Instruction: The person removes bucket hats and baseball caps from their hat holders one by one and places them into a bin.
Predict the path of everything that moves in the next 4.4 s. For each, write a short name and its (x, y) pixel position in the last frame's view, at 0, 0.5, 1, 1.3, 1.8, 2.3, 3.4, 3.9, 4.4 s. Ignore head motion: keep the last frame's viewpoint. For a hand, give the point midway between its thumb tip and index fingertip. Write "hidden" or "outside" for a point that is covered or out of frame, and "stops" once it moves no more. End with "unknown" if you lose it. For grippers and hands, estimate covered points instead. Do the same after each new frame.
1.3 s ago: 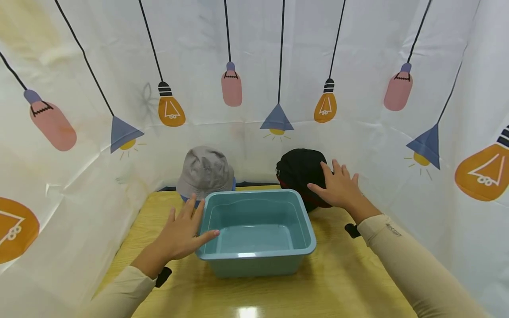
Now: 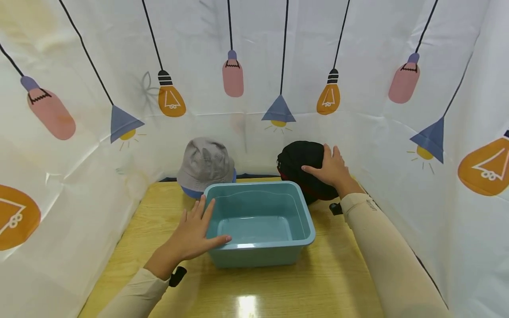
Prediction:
right hand: (317, 154) (313, 152) (309, 152) (305, 152) (302, 153) (302, 153) (305, 153) (306, 149) (307, 147)

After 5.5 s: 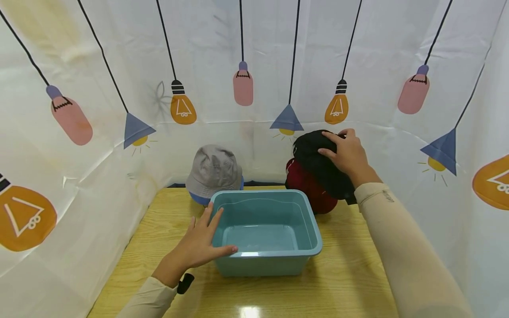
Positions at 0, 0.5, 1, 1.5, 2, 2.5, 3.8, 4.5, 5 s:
black baseball cap: (321, 163) (320, 155) (317, 153) (307, 152) (296, 159) (287, 163) (270, 188) (264, 198) (260, 208)
right hand: (325, 140) (325, 134) (322, 130) (313, 132) (301, 137) (292, 143) (271, 169) (261, 180) (257, 193)

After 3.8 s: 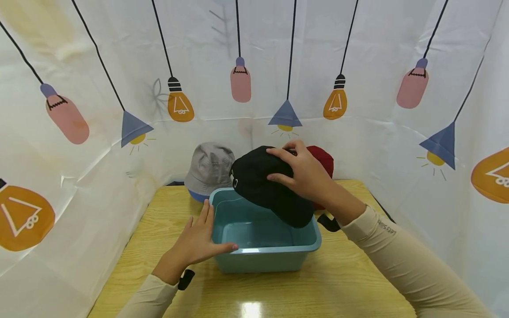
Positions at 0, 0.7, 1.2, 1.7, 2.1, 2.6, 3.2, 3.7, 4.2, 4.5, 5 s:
black baseball cap: (267, 185) (262, 195) (258, 205) (255, 213) (254, 218) (253, 222) (252, 225) (251, 227) (252, 234) stops
right hand: (269, 166) (259, 177) (255, 190) (251, 200) (249, 207) (248, 217) (248, 223) (248, 228) (248, 228) (251, 231) (249, 239)

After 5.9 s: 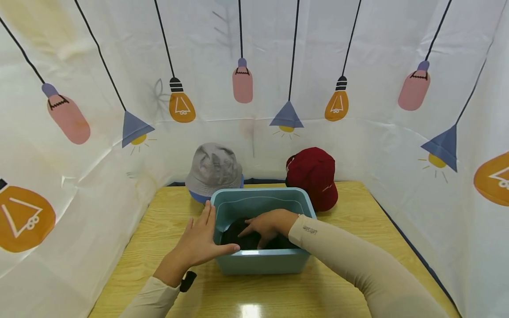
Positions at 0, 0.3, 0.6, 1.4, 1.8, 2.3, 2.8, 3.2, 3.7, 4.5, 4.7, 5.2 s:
right hand: (247, 248) (247, 249) (245, 251) (256, 245) (253, 248) (254, 243) (259, 228) (257, 213) (260, 204) (276, 178) (283, 169) (294, 160)

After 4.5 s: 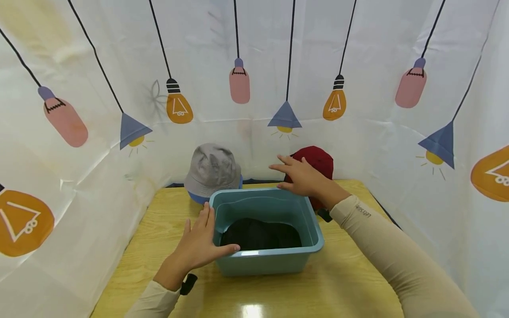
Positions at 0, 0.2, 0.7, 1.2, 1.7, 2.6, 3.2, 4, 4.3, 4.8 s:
dark red baseball cap: (318, 163) (318, 163) (318, 163) (318, 163) (318, 163) (306, 176) (305, 176) (311, 173) (314, 170) (315, 166)
right hand: (275, 178) (281, 169) (292, 160) (298, 157) (304, 157) (309, 156) (317, 153) (326, 146) (329, 141) (329, 134)

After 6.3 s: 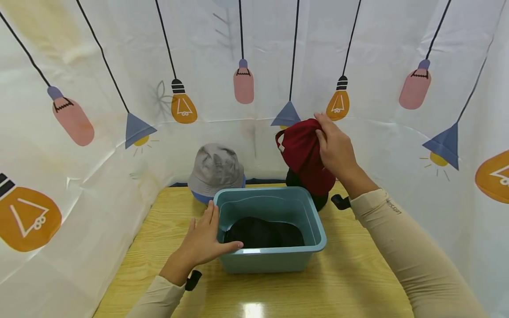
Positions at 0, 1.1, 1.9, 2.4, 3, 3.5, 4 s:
dark red baseball cap: (305, 155) (283, 164) (271, 192) (271, 210) (269, 217) (266, 221) (263, 224)
right hand: (318, 119) (293, 128) (273, 157) (267, 178) (264, 195) (262, 204) (261, 211)

